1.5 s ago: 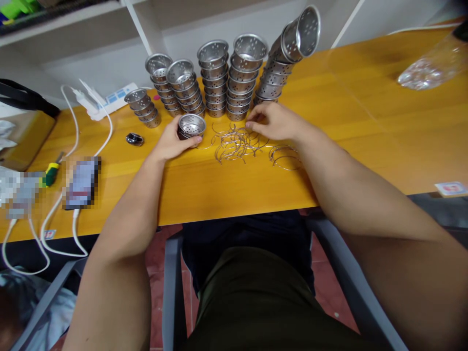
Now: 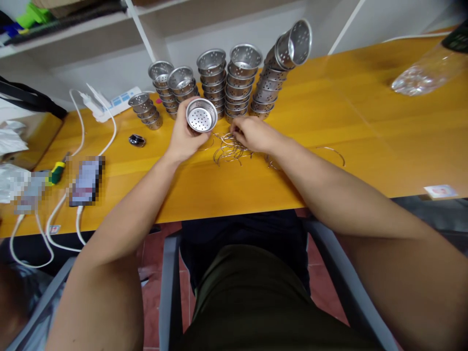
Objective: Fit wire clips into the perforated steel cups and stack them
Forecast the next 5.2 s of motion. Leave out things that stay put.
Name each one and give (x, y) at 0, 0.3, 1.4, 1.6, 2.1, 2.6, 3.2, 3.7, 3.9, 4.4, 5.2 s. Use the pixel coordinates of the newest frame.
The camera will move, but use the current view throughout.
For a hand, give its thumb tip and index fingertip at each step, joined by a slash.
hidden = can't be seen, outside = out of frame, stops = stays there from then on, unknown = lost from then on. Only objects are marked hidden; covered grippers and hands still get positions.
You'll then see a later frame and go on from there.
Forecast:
perforated steel cup: (201, 116) (211, 119) (212, 124) (215, 123) (216, 130) (221, 131) (223, 131) (219, 134) (220, 135) (221, 134) (218, 132)
curved wire clip: (231, 135) (239, 127) (232, 118) (233, 111) (230, 120) (229, 120) (226, 122) (223, 137) (225, 136) (225, 136) (225, 127)
left hand: (210, 140)/(195, 100) (220, 139)/(207, 105) (229, 137)/(211, 106) (229, 132)/(213, 105) (232, 146)/(215, 114) (237, 147)/(220, 115) (239, 152)/(221, 112) (230, 155)/(222, 121) (231, 152)/(224, 122) (234, 150)/(223, 121) (234, 142)/(220, 112)
right hand: (235, 132)/(229, 136) (234, 128)/(234, 130) (225, 122)/(230, 120) (225, 117)/(233, 116) (219, 125)/(224, 121) (218, 125)/(223, 121) (219, 122)/(224, 121) (232, 154)/(229, 139) (230, 148)/(230, 134) (224, 149)/(229, 138) (230, 128)/(224, 128)

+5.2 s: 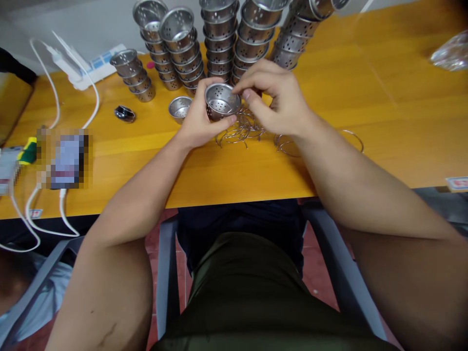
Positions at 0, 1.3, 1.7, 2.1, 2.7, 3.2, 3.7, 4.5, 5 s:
perforated steel cup: (222, 102) hidden (335, 75) stops
perforated steel cup: (180, 109) (185, 107) (198, 84) (217, 95) (217, 95) (213, 95) (205, 94) (211, 96) (219, 102)
curved wire clip: hidden hidden hidden hidden (243, 117) (247, 116) (244, 107) (238, 89) (233, 89)
left hand: (238, 119)/(224, 80) (196, 116)/(185, 92) (214, 107)/(193, 69) (225, 128)/(215, 77) (226, 128)/(213, 79) (227, 123)/(211, 80) (225, 124)/(209, 77) (226, 127)/(208, 79) (235, 124)/(223, 87)

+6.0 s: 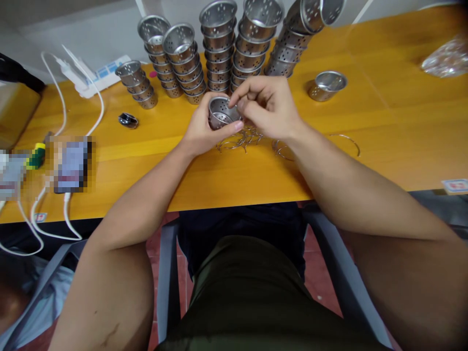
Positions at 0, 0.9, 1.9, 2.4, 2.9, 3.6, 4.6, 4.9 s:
perforated steel cup: (223, 113) (221, 113) (219, 106) (263, 68) (338, 73) hidden (350, 68) (350, 68)
perforated steel cup: (328, 11) (328, 11) (328, 11) (328, 11) (328, 11) outside (254, 68) (212, 101)
curved wire clip: (228, 107) (225, 116) (222, 109) hidden hidden hidden hidden hidden
left hand: (237, 132)/(228, 99) (233, 131)/(223, 96) (237, 125)/(221, 79) (238, 135)/(223, 82) (232, 128)/(225, 91) (229, 127)/(223, 101) (235, 133)/(221, 80) (225, 124)/(210, 86)
right hand: (222, 105)/(230, 108) (226, 126)/(231, 115) (228, 129)/(217, 111) (243, 102)/(246, 40) (320, 84)/(338, 72) (341, 31)/outside (228, 113)/(227, 85) (229, 115)/(221, 104)

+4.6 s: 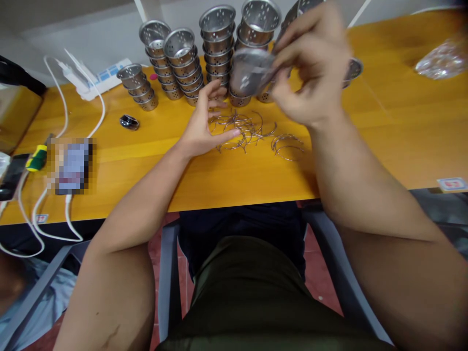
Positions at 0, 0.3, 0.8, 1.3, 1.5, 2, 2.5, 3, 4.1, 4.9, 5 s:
perforated steel cup: (252, 72) (211, 104) (212, 103) (211, 102) (211, 102) (205, 102) (217, 105) (219, 111) (223, 113) (221, 117) (221, 117)
curved wire clip: hidden hidden (237, 127) (240, 122) (243, 119) (238, 104) (242, 88) (233, 99) (231, 101) (227, 118) (226, 119)
left hand: (235, 135)/(221, 83) (224, 126)/(210, 89) (224, 125)/(209, 87) (221, 119)/(206, 81) (220, 121)/(203, 79) (224, 122)/(206, 89) (230, 125)/(220, 81) (232, 132)/(220, 94) (234, 137)/(221, 98) (231, 142)/(225, 106) (232, 140)/(223, 105)
right hand: (227, 115)/(226, 88) (228, 117)/(221, 107) (239, 129)/(236, 131) (241, 131)/(242, 127) (245, 129)/(246, 123) (233, 117)/(236, 111) (234, 91)/(243, 93) (221, 103)/(222, 101) (221, 103)/(227, 101) (229, 128)/(230, 116) (226, 130)/(230, 116)

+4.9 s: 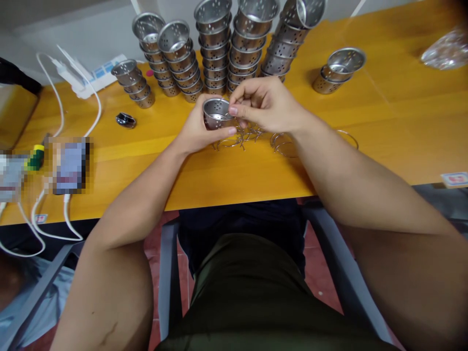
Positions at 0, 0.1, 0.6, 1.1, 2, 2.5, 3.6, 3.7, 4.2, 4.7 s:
perforated steel cup: (218, 113) (217, 113) (216, 110) (212, 108) (226, 103) hidden (355, 52) stops
perforated steel cup: (307, 12) (307, 12) (307, 12) (307, 12) (307, 12) (307, 12) (307, 4) (304, 7) outside (208, 103)
left hand: (229, 139)/(222, 102) (230, 136)/(220, 101) (228, 132)/(217, 97) (224, 131)/(213, 91) (228, 141)/(216, 83) (225, 127)/(218, 86) (224, 126)/(219, 93) (224, 126)/(220, 93) (226, 128)/(219, 91) (225, 119)/(211, 77)
right hand: (225, 125)/(227, 112) (222, 126)/(227, 112) (222, 118)/(222, 103) (225, 110)/(219, 98) (225, 129)/(216, 80) unknown

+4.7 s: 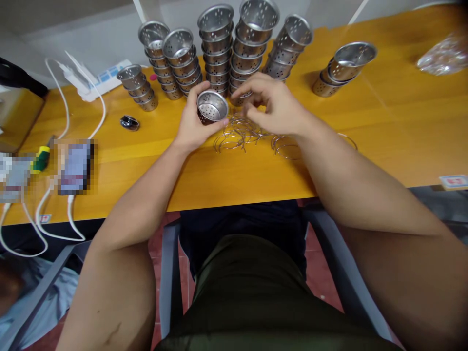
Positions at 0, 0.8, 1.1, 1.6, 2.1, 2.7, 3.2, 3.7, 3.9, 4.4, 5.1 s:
perforated steel cup: (212, 107) (215, 105) (216, 107) (217, 107) (221, 113) (229, 126) (229, 121) (224, 113) stops
curved wire clip: hidden (237, 121) (236, 121) (242, 120) (245, 99) (240, 110) (244, 103) (240, 95) (237, 102) (233, 102) (230, 107)
left hand: (228, 123)/(214, 82) (228, 128)/(216, 88) (226, 130)/(216, 90) (227, 131)/(218, 91) (227, 138)/(225, 103) (231, 155)/(236, 113) (236, 150)/(233, 108) (232, 137)/(222, 101) (233, 138)/(224, 104) (235, 139)/(225, 101) (238, 132)/(227, 103)
right hand: (232, 117)/(227, 108) (233, 120)/(237, 122) (232, 121)/(233, 124) (243, 124)/(249, 118) (236, 102)/(249, 99) (232, 113)/(241, 113) (241, 112)/(243, 108) (226, 100)/(240, 98) (223, 108)/(234, 107) (225, 107)/(234, 104) (218, 103)/(230, 107)

